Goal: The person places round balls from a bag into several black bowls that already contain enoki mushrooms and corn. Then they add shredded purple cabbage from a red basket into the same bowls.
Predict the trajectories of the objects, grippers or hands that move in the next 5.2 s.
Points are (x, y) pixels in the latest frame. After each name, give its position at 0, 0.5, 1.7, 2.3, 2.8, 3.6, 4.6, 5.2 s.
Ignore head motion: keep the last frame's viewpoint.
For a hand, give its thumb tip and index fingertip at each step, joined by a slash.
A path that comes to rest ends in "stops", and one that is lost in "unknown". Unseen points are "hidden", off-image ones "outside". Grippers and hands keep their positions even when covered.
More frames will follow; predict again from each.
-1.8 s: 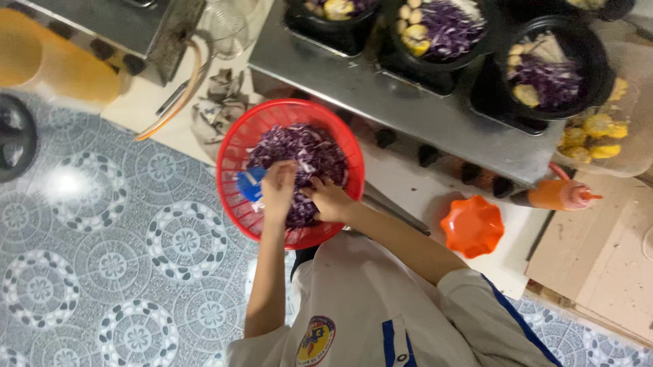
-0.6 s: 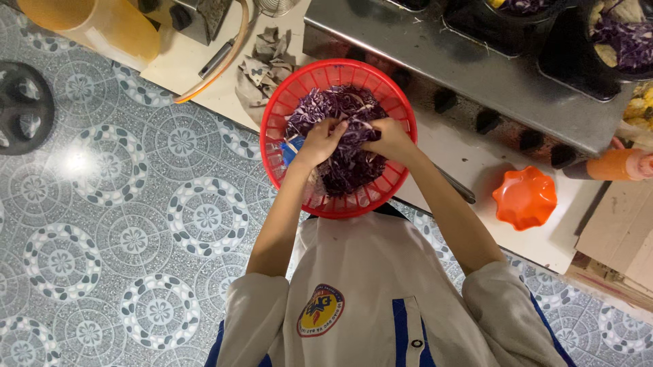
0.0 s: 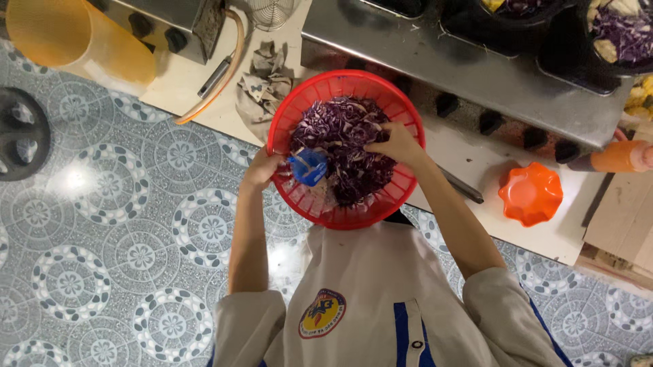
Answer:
red plastic basket of cabbage: (346, 149) (380, 135) outside outside outside outside outside outside
blue and clear enoki mushroom packet: (309, 171) (333, 172) outside outside outside outside outside outside
handful of shredded purple cabbage: (367, 138) (423, 113) outside hidden hidden hidden hidden hidden
left hand: (289, 151)/(293, 141) (294, 163)/(294, 136) outside (504, 27)/outside (513, 33)/(474, 3) (516, 16)/outside (493, 8)/outside (486, 30)/(447, 2)
right hand: (366, 148)/(363, 135) (422, 125)/(417, 109) outside outside outside outside outside outside

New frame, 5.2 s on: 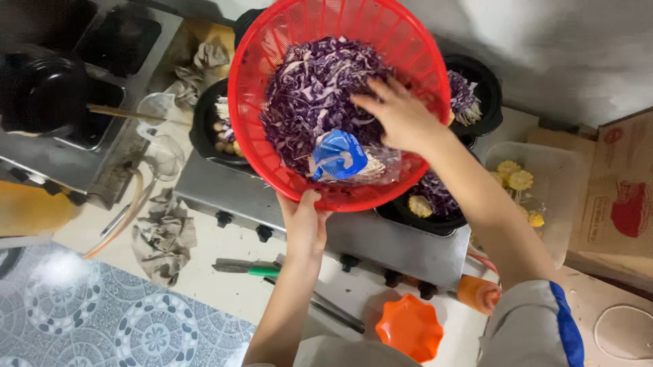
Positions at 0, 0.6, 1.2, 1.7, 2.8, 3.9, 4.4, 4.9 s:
red plastic basket of cabbage: (339, 100) (285, 87) (245, 48) (233, 52) (263, 66) (272, 77) (238, 66) (228, 66)
blue and clear enoki mushroom packet: (349, 158) (293, 146) (269, 105) (257, 109) (277, 124) (283, 137) (261, 128) (252, 127)
handful of shredded purple cabbage: hidden (304, 93) (346, 4) (380, 75) (341, 70) stops
handful of shredded purple cabbage: hidden hidden hidden hidden hidden (308, 25) (408, 48) (394, 82)
left hand: (316, 195)/(288, 170) (257, 178)/(235, 152) (240, 137)/(217, 121) (226, 144)/(199, 122) (245, 159)/(219, 135) (251, 166)/(229, 144) (229, 160)/(204, 139) (218, 159)/(193, 137)
right hand: (386, 132)/(353, 94) (329, 109)/(322, 95) (386, 10)/outside (395, 88)/(404, 73) (385, 27)/(382, 14) (318, 41)/(313, 17) (409, 53)/(412, 43) (404, 84)/(400, 71)

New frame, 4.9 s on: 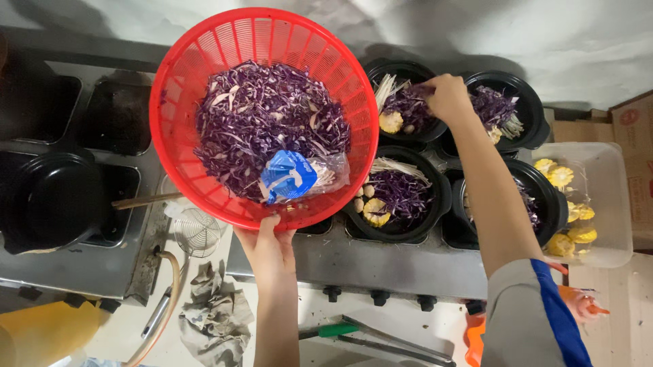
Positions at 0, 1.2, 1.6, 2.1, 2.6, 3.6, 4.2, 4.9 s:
red plastic basket of cabbage: (264, 118) (241, 144) (230, 148) (220, 131) (187, 133) (187, 135) (250, 131) (180, 142)
blue and clear enoki mushroom packet: (300, 176) (282, 199) (274, 199) (265, 180) (239, 173) (241, 180) (284, 192) (234, 184)
handful of shredded purple cabbage: hidden (285, 137) (280, 141) (282, 77) (333, 52) (315, 81) stops
handful of shredded purple cabbage: hidden hidden hidden hidden hidden hidden (270, 137) (334, 40)
left hand: (275, 219)/(237, 200) (261, 252)/(217, 231) (253, 251)/(214, 230) (245, 229)/(211, 214) (228, 220)/(187, 212) (228, 229)/(188, 220) (258, 240)/(221, 219) (222, 236)/(177, 227)
right hand: (427, 97)/(420, 85) (327, 174)/(283, 145) (296, 136)/(276, 120) (290, 71)/(280, 50) (341, 48)/(337, 33) (325, 30)/(320, 30) (294, 144)/(274, 143) (337, 48)/(336, 39)

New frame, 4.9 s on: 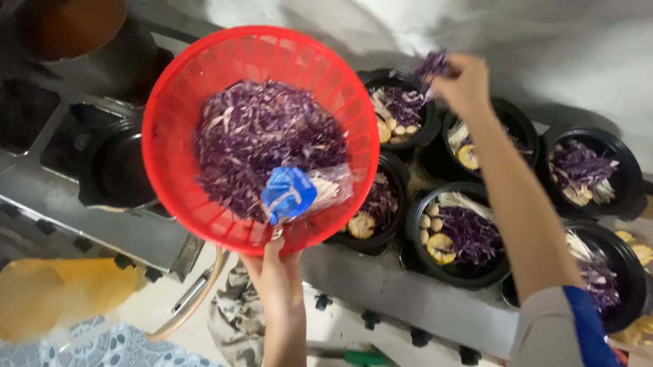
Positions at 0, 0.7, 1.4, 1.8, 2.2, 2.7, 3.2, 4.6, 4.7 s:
red plastic basket of cabbage: (261, 140) (269, 148) outside outside outside outside outside outside outside
blue and clear enoki mushroom packet: (301, 192) (305, 201) outside outside outside outside outside outside outside
handful of shredded purple cabbage: (431, 69) (398, 118) (398, 118) (398, 118) (398, 118) (398, 118) hidden hidden hidden
left hand: (280, 241)/(237, 221) (280, 247)/(240, 224) outside/(367, 345) outside outside outside outside outside outside
right hand: (428, 77)/(430, 68) (427, 81)/(416, 74) outside outside outside outside outside outside outside

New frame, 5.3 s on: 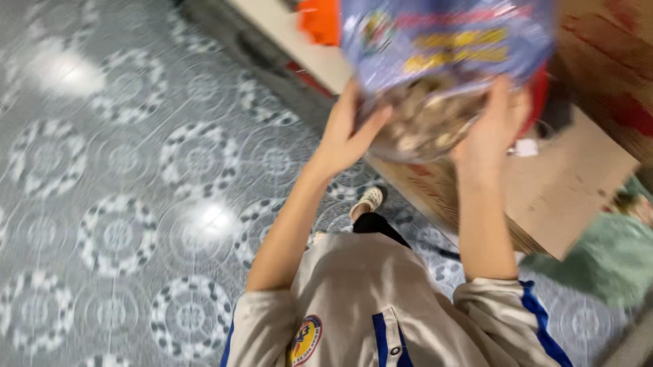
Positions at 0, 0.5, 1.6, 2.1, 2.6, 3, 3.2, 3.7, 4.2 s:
purple bag of round balls: (441, 69) (235, 133) outside outside outside outside outside outside outside
left hand: (392, 106)/(383, 83) (247, 174)/(243, 158) outside outside outside outside outside outside outside
right hand: (504, 80)/(499, 81) (290, 100)/(287, 108) outside outside outside outside outside outside outside

